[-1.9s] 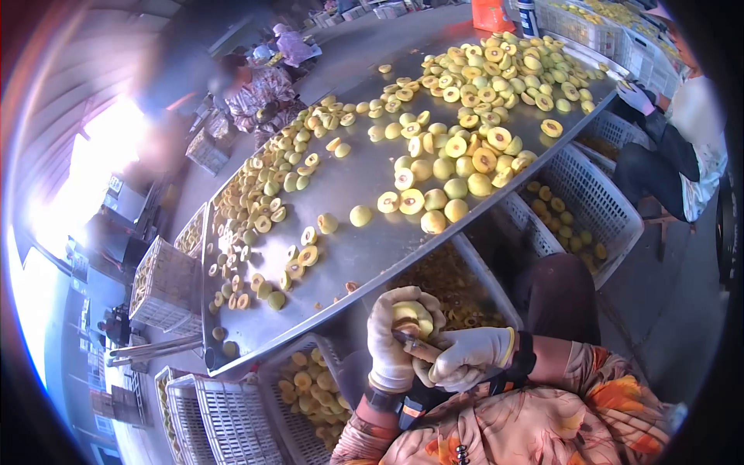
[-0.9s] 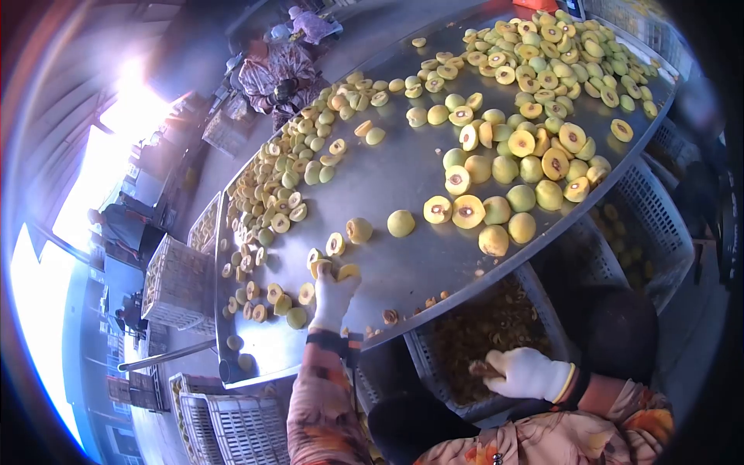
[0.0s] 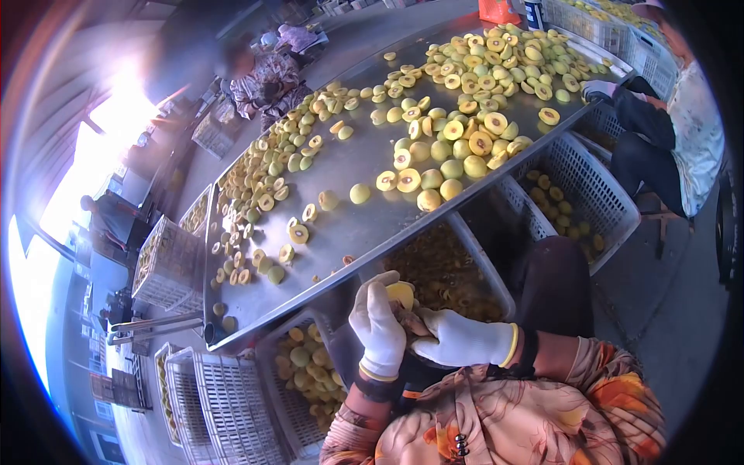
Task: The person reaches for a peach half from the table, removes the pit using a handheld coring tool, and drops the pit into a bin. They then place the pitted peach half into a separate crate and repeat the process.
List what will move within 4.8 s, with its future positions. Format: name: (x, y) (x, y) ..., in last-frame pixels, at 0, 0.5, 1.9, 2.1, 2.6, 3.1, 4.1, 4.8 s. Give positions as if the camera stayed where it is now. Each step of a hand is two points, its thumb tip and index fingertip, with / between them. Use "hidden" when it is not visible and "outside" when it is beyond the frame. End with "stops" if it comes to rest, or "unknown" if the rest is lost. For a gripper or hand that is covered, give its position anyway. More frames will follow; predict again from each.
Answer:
wooden-handled coring tool: (413, 322) (411, 309) (429, 244) (426, 271) (435, 306) (435, 316) (434, 299) (418, 272)
yellow peach half: (387, 181) (387, 181) (392, 229) (404, 259) (419, 281) (431, 289) hidden hidden
yellow peach half: (408, 180) (408, 180) (408, 180) (408, 180) (408, 180) (408, 180) (409, 182) (396, 245)
left hand: (372, 284)/(393, 278) (363, 264)/(407, 264) (391, 218)/(398, 215) (394, 246)/(403, 239) (404, 275)/(408, 264) (411, 270)/(434, 264) (405, 188)/(393, 183) (375, 234)/(394, 230)
right hand: (412, 342)/(400, 319) (430, 340)/(434, 344) (422, 265)/(426, 254) (421, 295)/(426, 283) (432, 333)/(436, 318) (441, 348)/(442, 354) (450, 307)/(451, 307) (413, 294)/(425, 281)

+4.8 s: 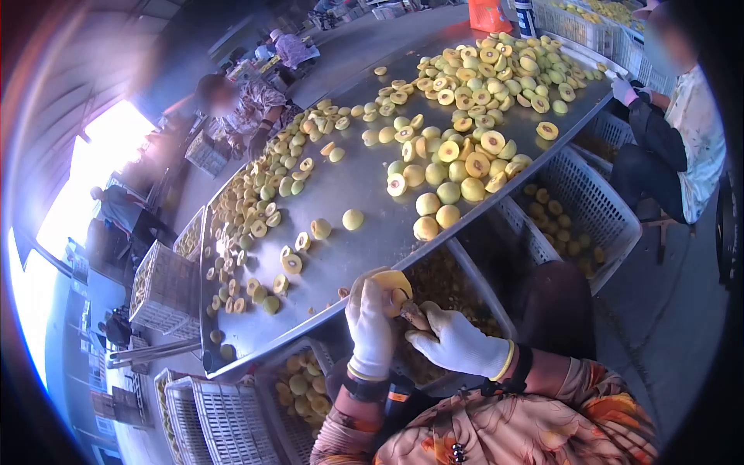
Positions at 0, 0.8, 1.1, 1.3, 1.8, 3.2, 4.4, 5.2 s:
wooden-handled coring tool: (415, 316) (415, 374) (421, 370) (437, 347) (437, 342) (445, 344) (439, 344) (435, 322)
yellow peach half: (391, 291) (405, 359) (340, 335) hidden hidden hidden hidden hidden
yellow peach half: (425, 228) (425, 228) (425, 228) (425, 228) (428, 226) (425, 330) hidden hidden
yellow peach half: (352, 220) (352, 220) (352, 220) (352, 220) (352, 220) (352, 220) (352, 220) (414, 311)
left hand: (368, 281)/(388, 274) (378, 335)/(403, 319) (327, 318)/(346, 310) (304, 354)/(286, 352) (430, 232)/(426, 209) (431, 317)/(433, 311) (347, 236)/(337, 216) (390, 301)/(408, 284)
right hand: (410, 339)/(422, 326) (417, 404)/(421, 402) (435, 398)/(439, 400) (448, 357)/(451, 349) (451, 346)/(451, 344) (455, 359)/(462, 347) (445, 350)/(451, 343) (432, 346)/(442, 330)

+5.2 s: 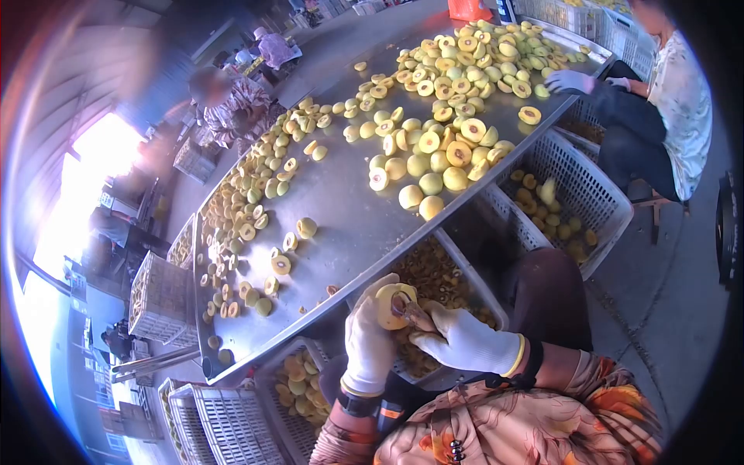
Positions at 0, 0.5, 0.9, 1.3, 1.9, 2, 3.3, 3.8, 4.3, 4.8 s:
wooden-handled coring tool: (417, 315) (418, 350) (408, 349) (397, 349) (421, 339) (415, 337) (364, 315) (386, 339) (366, 352) (417, 330)
yellow peach half: (395, 306) (395, 330) (386, 327) (383, 325) hidden hidden hidden hidden hidden hidden
yellow peach half: (289, 242) (289, 242) (289, 242) (289, 242) (289, 242) (289, 242) (341, 304) (364, 319) (351, 328) hidden
left hand: (369, 297)/(389, 279) (366, 324)/(388, 305) (364, 325)/(381, 299) (358, 310)/(386, 299) (284, 348)/(272, 344) (273, 303)/(265, 296) (302, 300)/(333, 285) (336, 307)/(360, 302) (310, 310)/(354, 304) (283, 365)/(294, 369)
right hand: (415, 340)/(425, 323) (419, 375)/(423, 357) (405, 369)/(411, 370) (406, 376)/(412, 381) (425, 352)/(433, 341) (419, 350)/(421, 338) (371, 337)/(380, 319) (389, 364)/(406, 347) (389, 376)/(390, 381) (423, 342)/(430, 332)

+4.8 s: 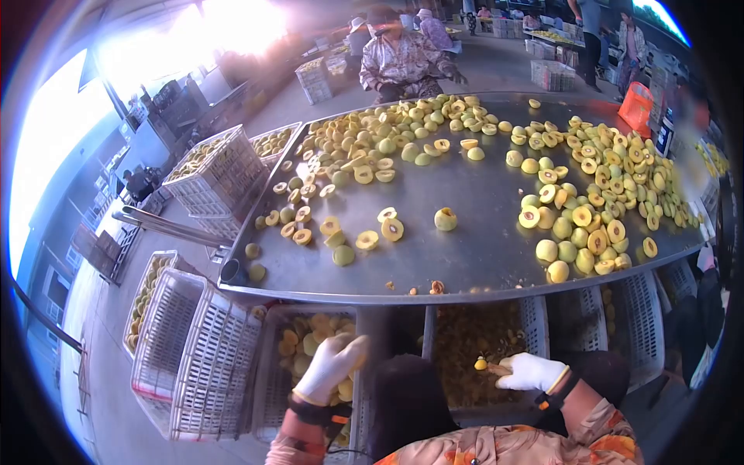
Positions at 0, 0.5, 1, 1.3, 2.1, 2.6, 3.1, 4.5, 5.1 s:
wooden-handled coring tool: (496, 370) (501, 365) (495, 348) (492, 342) (527, 371) (516, 372) (516, 367) (520, 366) (522, 371)
yellow peach half: (335, 239) (335, 239) (364, 235) (469, 301) (537, 363) (506, 357) (504, 355) (513, 352) (524, 345)
left hand: (363, 339)/(365, 346) (330, 227)/(325, 239) (370, 231)/(365, 227) (443, 277)/(465, 275) (520, 358)/(528, 322) (497, 336)/(512, 334) (507, 347)/(510, 339) (515, 348)/(515, 339) (516, 325)/(523, 322)
right hand: (498, 384)/(503, 377) (492, 377)/(497, 375) (488, 358)/(497, 353) (482, 365)/(492, 355) (513, 398)/(526, 381) (512, 390)/(527, 378) (518, 385)/(531, 373) (527, 379)/(538, 364) (513, 390)/(517, 399)

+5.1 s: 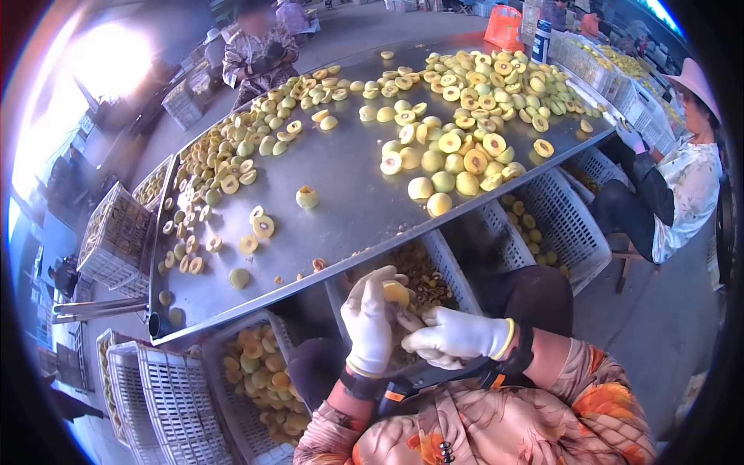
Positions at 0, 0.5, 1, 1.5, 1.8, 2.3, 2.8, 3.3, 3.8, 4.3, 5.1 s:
wooden-handled coring tool: (409, 322) (407, 320) (406, 308) (416, 317) (425, 322) (542, 82) (482, 145) (418, 90) (395, 150) (408, 150) (419, 305)
yellow peach half: (394, 295) (394, 294) (398, 283) (414, 284) (334, 286) hidden hidden hidden hidden hidden hidden
pile of peach halves: (452, 157) (452, 157) (452, 157) (452, 157) (452, 157) (452, 157) (447, 154) (410, 157) (387, 202) (373, 205) (379, 199)
left hand: (373, 279)/(390, 272) (367, 269)/(398, 273) (384, 251)/(409, 267) (401, 255)/(431, 269) (320, 267)/(332, 264) (246, 301)/(239, 293) (403, 135)/(394, 119) (392, 91)/(384, 82) (375, 158)/(370, 151) (368, 195)/(353, 180) (378, 263)/(395, 258)
right hand: (407, 344)/(418, 351) (405, 344)/(429, 353) (405, 332)/(425, 340) (417, 340)/(428, 346) (431, 350)/(437, 347) (531, 101)/(537, 109) (479, 148)/(478, 143) (411, 98)/(414, 93) (395, 159)/(394, 148) (403, 168)/(402, 159) (417, 330)/(433, 312)

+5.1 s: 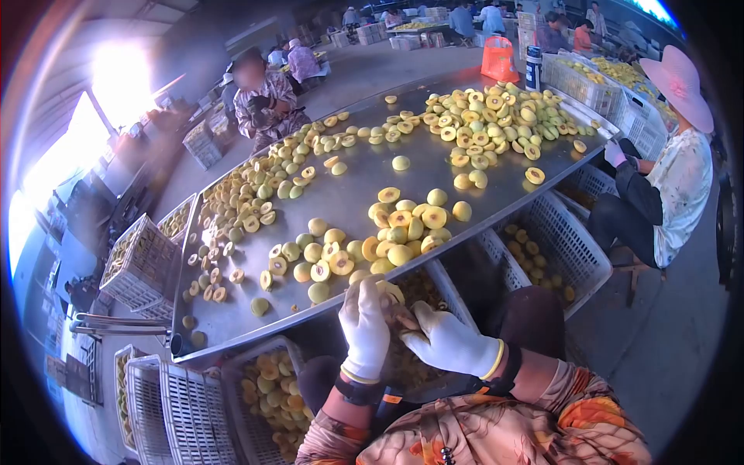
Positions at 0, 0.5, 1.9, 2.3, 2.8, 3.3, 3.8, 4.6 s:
wooden-handled coring tool: (403, 317) (416, 329) (423, 309) (415, 315) (410, 323) (404, 320) (402, 320) (391, 322)
yellow peach half: (388, 295) (402, 305) hidden hidden hidden hidden hidden hidden
yellow peach half: hidden hidden (393, 283) (399, 293) (388, 294) (384, 294) (379, 295) (380, 302)
left hand: (365, 281)/(382, 279) (384, 288)/(395, 285) (372, 286)/(385, 260) (393, 289)/(399, 281) (380, 291)/(388, 276) (378, 289)/(382, 278) (376, 291)/(379, 279) (360, 290)/(380, 286)
right hand: (402, 338)/(416, 323) (415, 351)/(421, 335) (416, 335)/(422, 336) (412, 336)/(422, 323) (404, 344)/(407, 325) (397, 336)/(397, 333) (392, 337)/(390, 337) (389, 343)/(396, 347)

